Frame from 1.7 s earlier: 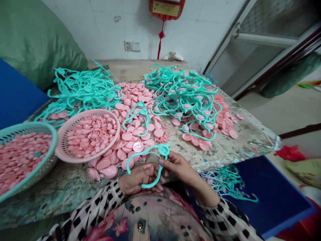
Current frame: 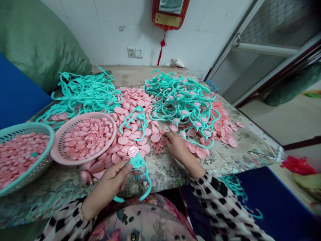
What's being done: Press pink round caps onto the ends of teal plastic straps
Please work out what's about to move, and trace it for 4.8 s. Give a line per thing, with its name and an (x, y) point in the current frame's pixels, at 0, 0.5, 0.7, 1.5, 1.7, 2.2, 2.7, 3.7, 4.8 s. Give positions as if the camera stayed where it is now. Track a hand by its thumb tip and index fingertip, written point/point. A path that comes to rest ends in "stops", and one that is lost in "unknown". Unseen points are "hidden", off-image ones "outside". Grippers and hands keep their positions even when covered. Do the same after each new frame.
teal plastic U-shaped strap: (137, 163) (133, 159) (134, 159) (138, 152) (140, 152) (140, 143) (138, 141) (149, 145) (142, 192)
pink round cap: hidden hidden hidden hidden hidden hidden hidden (150, 144) (135, 195)
left hand: (134, 164)/(136, 172) (131, 159)/(135, 160) (131, 161)/(136, 161) (136, 153)/(136, 157) (139, 150)/(139, 155) (142, 142)/(142, 148) (144, 140)/(143, 148) (147, 140)/(149, 146) (154, 156)/(154, 163)
right hand: (165, 137)/(162, 137) (163, 134)/(158, 132) (162, 134)/(157, 131) (161, 163)/(157, 162) (160, 156)/(157, 156) (150, 145)/(139, 137) (148, 146)/(137, 131) (154, 138)/(145, 137) (161, 148)/(155, 145)

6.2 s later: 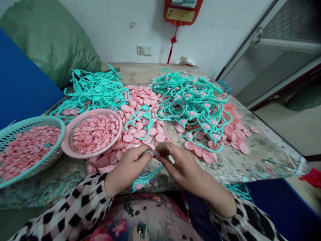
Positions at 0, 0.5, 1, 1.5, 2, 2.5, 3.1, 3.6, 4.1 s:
teal plastic U-shaped strap: (141, 182) (151, 180) (148, 181) (145, 181) (148, 178) (150, 175) (158, 212) (146, 186) (148, 188)
pink round cap: (139, 186) (151, 184) (149, 185) (146, 186) (148, 182) (149, 178) hidden hidden hidden
small pink end cap: (156, 154) (161, 152) (165, 153) (159, 145) (165, 143) (170, 141) (193, 165) (168, 150) (173, 164)
left hand: (154, 152)/(152, 161) (155, 144)/(153, 156) (158, 142)/(153, 160) (155, 133)/(152, 148) (157, 133)/(156, 150) (155, 138)/(152, 154) (160, 149)/(159, 151) (150, 144)/(149, 145) (159, 144)/(154, 147)
right hand: (161, 158)/(156, 154) (160, 151)/(158, 143) (163, 146)/(159, 150) (155, 143)/(161, 141) (161, 133)/(166, 153) (170, 148)/(169, 144) (159, 155)/(161, 145) (161, 152)/(159, 152) (158, 152)/(162, 145)

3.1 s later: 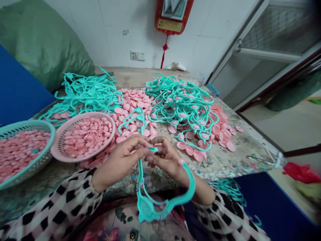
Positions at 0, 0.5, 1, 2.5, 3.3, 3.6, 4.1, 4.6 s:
teal plastic U-shaped strap: (148, 208) (138, 184) (139, 186) (150, 201) (153, 190) (147, 190) (155, 222) (155, 183)
small pink end cap: (181, 162) (159, 149) (162, 162) (169, 190) (176, 185) (176, 168) (183, 169) (177, 164)
small pink end cap: hidden hidden (150, 149) (157, 164) (155, 151) (155, 149) (156, 152) hidden
left hand: (150, 148)/(150, 150) (142, 144)/(141, 145) (150, 144)/(146, 147) (152, 152)/(145, 169) (151, 151)/(149, 164) (151, 146)/(148, 159) (155, 146)/(150, 160) (152, 146)/(151, 157)
right hand: (150, 154)/(152, 145) (154, 153)/(152, 153) (149, 152)/(153, 145) (152, 162)/(154, 165) (153, 153)/(154, 161) (154, 152)/(152, 157) (152, 151)/(164, 159) (154, 140)/(156, 156)

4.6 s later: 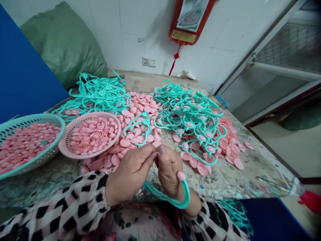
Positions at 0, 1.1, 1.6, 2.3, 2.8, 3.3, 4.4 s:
teal plastic U-shaped strap: (156, 193) (209, 124) (194, 121) hidden hidden hidden hidden
teal plastic U-shaped strap: (145, 123) (145, 123) (145, 123) (145, 123) (146, 123) (170, 135) (139, 166)
right hand: (160, 148)/(159, 165) (216, 121)/(217, 126) (194, 122)/(195, 118) (147, 130)/(145, 127) (145, 128)/(148, 120) (168, 143)/(173, 139) (151, 173)/(149, 163)

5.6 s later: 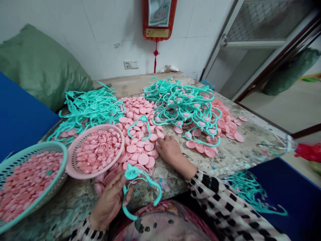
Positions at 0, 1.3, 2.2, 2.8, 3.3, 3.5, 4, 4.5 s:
teal plastic U-shaped strap: (132, 174) (118, 167) (170, 161) (168, 163) (168, 164) (169, 163) (167, 166) (166, 166)
left hand: (128, 176)/(133, 174) (115, 170)/(121, 171) (169, 163)/(166, 165) (166, 165)/(167, 165) stops
right hand: (157, 144)/(159, 142) (136, 179)/(132, 159) (177, 147)/(169, 141) (179, 148)/(175, 147) (180, 155)/(177, 155) (175, 158)/(170, 155) (170, 165)/(166, 164) (170, 166)/(165, 164)

